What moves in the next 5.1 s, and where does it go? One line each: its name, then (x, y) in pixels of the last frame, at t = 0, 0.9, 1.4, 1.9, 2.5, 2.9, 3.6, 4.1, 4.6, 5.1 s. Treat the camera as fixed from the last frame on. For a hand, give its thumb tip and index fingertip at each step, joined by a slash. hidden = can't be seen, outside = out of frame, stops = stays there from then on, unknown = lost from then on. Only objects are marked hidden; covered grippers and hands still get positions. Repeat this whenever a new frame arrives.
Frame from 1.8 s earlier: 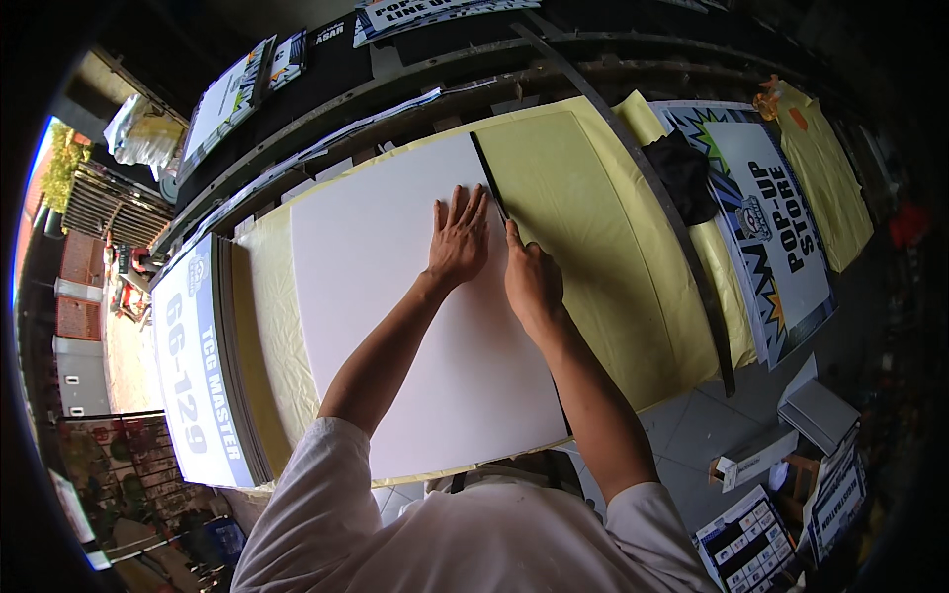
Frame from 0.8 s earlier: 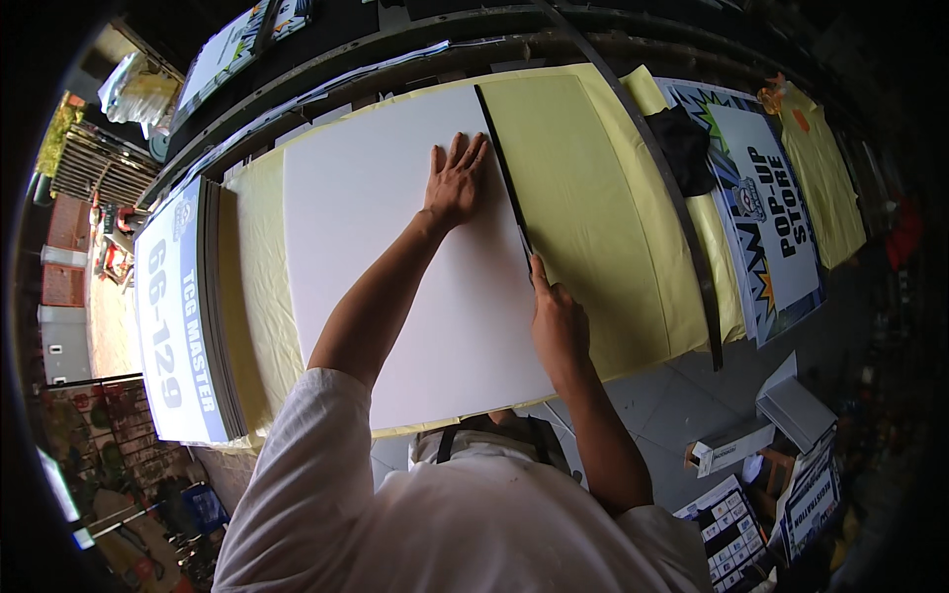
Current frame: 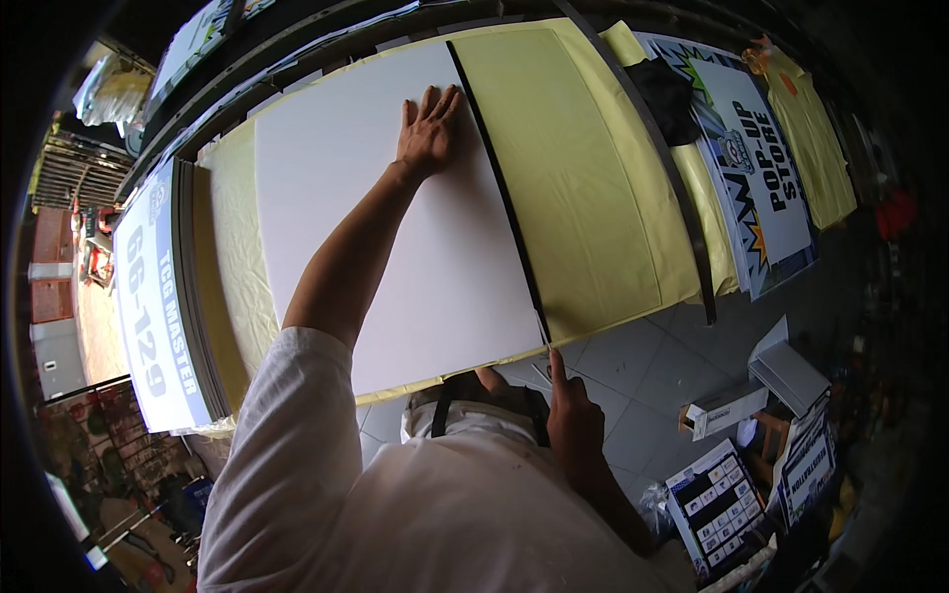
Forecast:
red utility knife: (553, 356) (555, 382) (556, 390) (565, 394) (635, 189) (533, 88) (489, 92) (478, 87) (470, 67) (463, 36)
right hand: (554, 390)/(558, 350) (552, 416)/(560, 376) (557, 413)/(560, 381) (567, 415)/(575, 384) (632, 194)/(629, 201) (524, 118)/(549, 83) (493, 116)/(504, 75) (484, 108)/(492, 71) (478, 85)/(482, 55) (468, 54)/(476, 30)

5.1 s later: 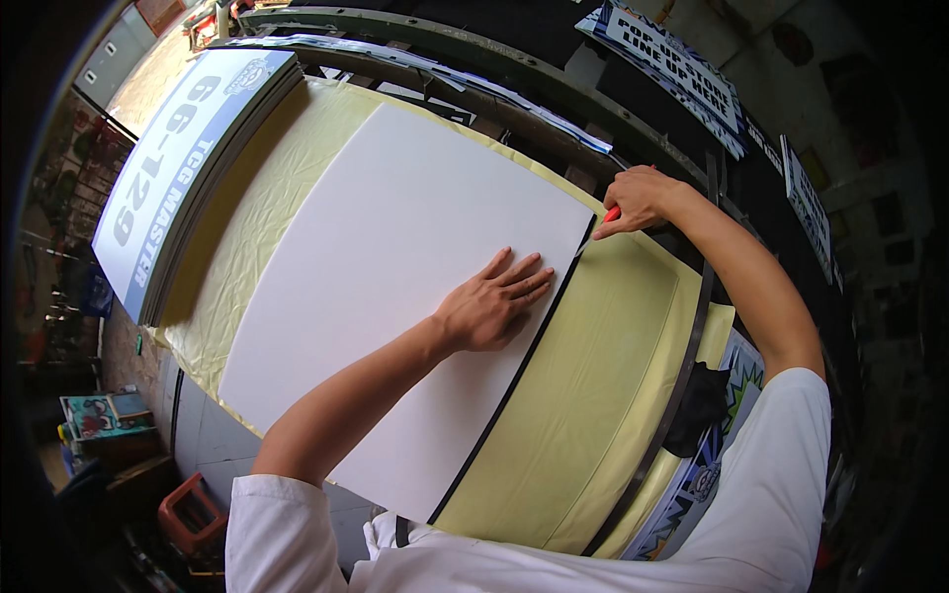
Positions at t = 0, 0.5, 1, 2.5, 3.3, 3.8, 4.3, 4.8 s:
red utility knife: (611, 215) (621, 189) (625, 179) (595, 242) (716, 453) outside outside outside
long black trim strip: (523, 368) (523, 368) (523, 368) (511, 370) (538, 401) (539, 553) outside outside
left hand: (525, 316)/(549, 280) (526, 318)/(550, 282) (526, 321)/(550, 281) (519, 315)/(546, 279) (516, 309)/(545, 274) (515, 297)/(552, 265) (534, 289)/(553, 261) outside
right hand: (599, 238)/(626, 217) (610, 211)/(641, 191) (614, 199)/(644, 180) (598, 249)/(598, 223) (692, 434)/(701, 414) outside unknown

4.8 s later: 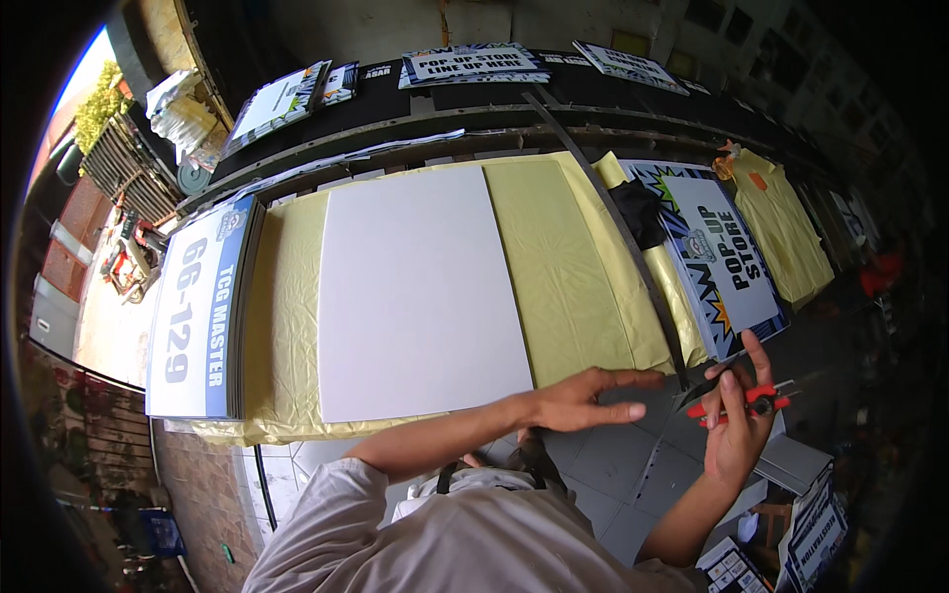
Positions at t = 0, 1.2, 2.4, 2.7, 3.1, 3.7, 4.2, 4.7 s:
white foam board: (420, 292) (420, 292) (420, 292) (420, 292) (420, 292) (415, 307) (419, 319) (428, 310)
red utility knife: (753, 399) (707, 250) (476, 134) (478, 137) (519, 162) (567, 213) (565, 201) (529, 178)
long black trim strip: (651, 460) (562, 220) (337, 143) (344, 148) hidden hidden hidden hidden
left hand: (638, 406)/(652, 375) (381, 240)/(399, 206) (297, 177)/(300, 170) (295, 189)/(302, 179) (342, 190)/(346, 184) (511, 267)/(476, 233) (520, 303)/(496, 262) (529, 238)/(511, 212)
right hand: (734, 377)/(751, 338) (696, 231)/(693, 218) (473, 139)/(472, 135) (475, 145)/(472, 142) (506, 140)/(513, 162) (564, 201)/(558, 220) (556, 204)/(564, 207) (524, 197)/(535, 181)

